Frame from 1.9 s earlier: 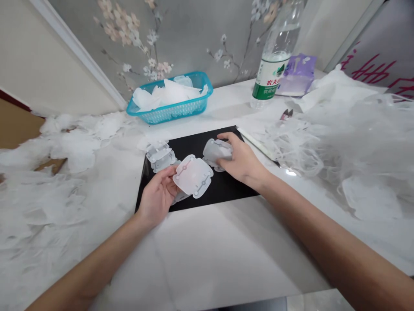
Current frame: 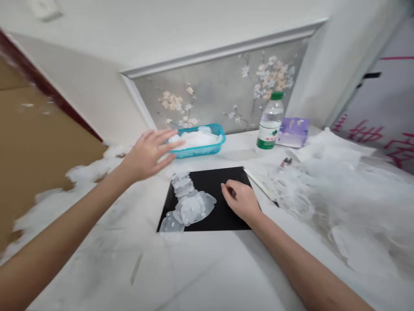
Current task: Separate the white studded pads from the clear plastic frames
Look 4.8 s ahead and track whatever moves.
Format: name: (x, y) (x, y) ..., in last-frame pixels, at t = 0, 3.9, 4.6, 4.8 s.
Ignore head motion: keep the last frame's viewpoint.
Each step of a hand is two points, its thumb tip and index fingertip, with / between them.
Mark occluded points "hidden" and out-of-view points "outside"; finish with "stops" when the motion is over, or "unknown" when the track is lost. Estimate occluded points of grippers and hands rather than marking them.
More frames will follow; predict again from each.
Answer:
right hand: (224, 186)/(232, 196) (229, 220)/(237, 222) (199, 207)/(205, 198) (204, 204)/(209, 197)

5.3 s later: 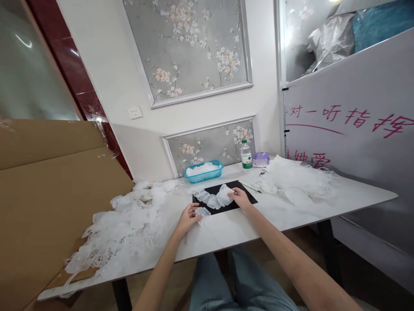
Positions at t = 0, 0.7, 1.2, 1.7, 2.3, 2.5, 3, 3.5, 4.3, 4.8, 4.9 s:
translucent plastic frame with white pad: (202, 213) (195, 205) (200, 176) (208, 184) (209, 184) (210, 185) (210, 186) (205, 185) (212, 185) stops
clear plastic frame with white pad: (225, 194) (220, 196) (212, 187) (217, 181) (221, 181) (221, 182) (221, 183) (221, 185) (216, 189) stops
left hand: (201, 210)/(201, 206) (193, 199)/(193, 199) (199, 180)/(200, 178) (203, 182)/(206, 180) (206, 183)/(204, 180) (206, 183)/(205, 181) (206, 183)/(205, 181) (201, 183)/(199, 181) (208, 182)/(209, 185) stops
right hand: (227, 190)/(227, 190) (220, 189)/(220, 190) (210, 181)/(212, 185) (216, 176)/(217, 178) (222, 177)/(221, 177) (221, 177)/(219, 177) (222, 177)/(221, 178) (222, 176)/(222, 177) (216, 178)/(216, 180) stops

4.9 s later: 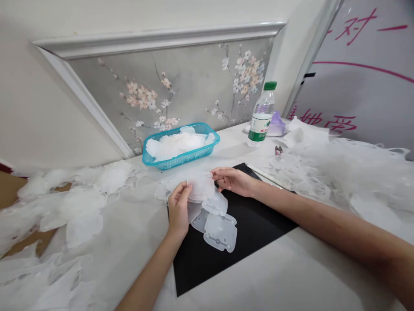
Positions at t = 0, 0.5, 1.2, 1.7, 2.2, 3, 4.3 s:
translucent plastic frame with white pad: (201, 187) (199, 187) (188, 188) (193, 186) (192, 185) (196, 190) (205, 192)
clear plastic frame with white pad: (216, 204) (216, 204) (213, 204) (211, 187) (205, 184) (208, 187) (215, 192)
left hand: (192, 187)/(193, 189) (190, 188)/(190, 184) (180, 188)/(174, 182) (187, 186)/(189, 183) (193, 187)/(183, 181) (192, 185)/(191, 184) (203, 189)/(202, 188)
right hand: (216, 174)/(210, 175) (215, 179)/(209, 177) (213, 203)/(204, 190) (214, 179)/(216, 180) (216, 176)/(214, 175) (214, 176)/(215, 175) (212, 178)/(216, 179)

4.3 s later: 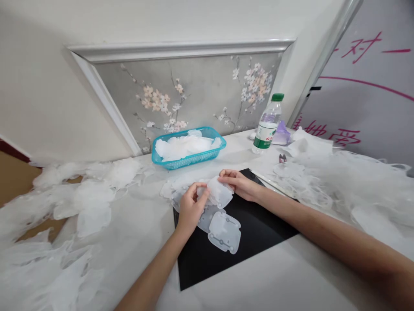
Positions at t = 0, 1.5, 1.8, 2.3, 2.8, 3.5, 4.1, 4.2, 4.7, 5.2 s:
translucent plastic frame with white pad: (211, 192) (197, 142) hidden hidden hidden hidden hidden hidden hidden hidden
clear plastic frame with white pad: (221, 193) (203, 142) hidden hidden hidden hidden hidden hidden hidden hidden
clear studded frame with white pad: (224, 232) (224, 232) (224, 232) (235, 233) (235, 200) (241, 193) (241, 194) (241, 193) (243, 191) (240, 187)
clear plastic frame: (207, 219) (207, 219) (207, 219) (222, 226) (221, 195) (215, 192) (214, 183) (215, 188) (217, 191) (217, 192)
left hand: (209, 190)/(208, 188) (191, 185)/(190, 183) (189, 185)/(189, 184) (195, 185)/(195, 185) (227, 201)/(221, 204) (215, 191)/(208, 194) (208, 186)/(214, 184) (204, 184)/(215, 187) (219, 196)/(219, 186) (215, 194)/(220, 189)
right hand: (219, 179)/(222, 180) (197, 135)/(201, 131) (195, 205)/(193, 186) (230, 228)/(220, 216) (236, 190)/(229, 198) (240, 183)/(230, 185) (243, 182)/(230, 184) (243, 181)/(231, 183) (245, 187)/(236, 183) (246, 189)/(251, 190)

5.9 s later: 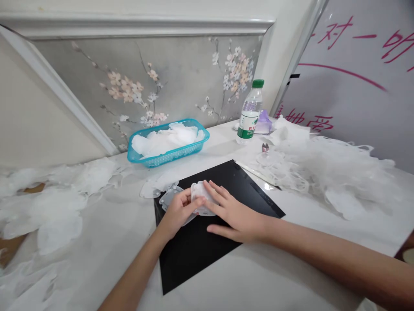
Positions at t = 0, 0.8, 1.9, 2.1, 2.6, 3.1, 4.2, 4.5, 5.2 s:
clear studded frame with white pad: (206, 197) (206, 190) (211, 190) (213, 190) (214, 189) (199, 192) (206, 193) (207, 191) (201, 173)
clear plastic frame: (202, 199) (205, 191) (210, 192) (212, 191) (208, 193) (199, 196) (204, 196) (205, 194) (198, 176)
left hand: (204, 195)/(206, 195) (208, 197)/(204, 191) (207, 196)/(206, 191) (202, 191)/(204, 194) (201, 192)/(200, 199) (190, 188)/(198, 185) (206, 201)/(202, 186) (206, 199)/(201, 188) (192, 186)/(189, 180)
right hand: (210, 230)/(196, 198) (214, 201)/(211, 170) (227, 185)/(227, 174) (229, 185)/(228, 174) (227, 184)/(227, 177) (217, 212)/(210, 205) (220, 195)/(218, 180) (220, 192)/(219, 179) (208, 169)/(208, 163)

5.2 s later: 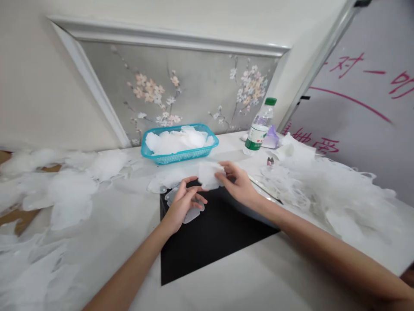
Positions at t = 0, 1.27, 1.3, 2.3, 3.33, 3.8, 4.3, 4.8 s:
clear studded frame with white pad: (210, 175) (205, 192) (206, 192) (209, 192) (214, 180) (181, 204) (181, 205) (174, 195)
clear plastic frame: (207, 177) (198, 201) (199, 200) (196, 204) (201, 199) (201, 199) (209, 197) (211, 189)
clear studded plastic frame: (182, 204) (175, 186) (176, 185) (158, 202) (167, 202) (170, 213) (168, 215) (165, 204)
left hand: (199, 186)/(197, 179) (182, 189)/(180, 183) (180, 188)/(180, 184) (165, 179)/(170, 189) (161, 175)/(194, 180) (167, 178)/(203, 182) (166, 178)/(206, 185) (161, 174)/(190, 175)
right hand: (216, 172)/(216, 166) (206, 188)/(209, 199) (207, 186)/(210, 198) (215, 182)/(217, 204) (214, 189)/(216, 190) (215, 200)/(208, 194) (214, 197)/(212, 189) (220, 180)/(225, 181)

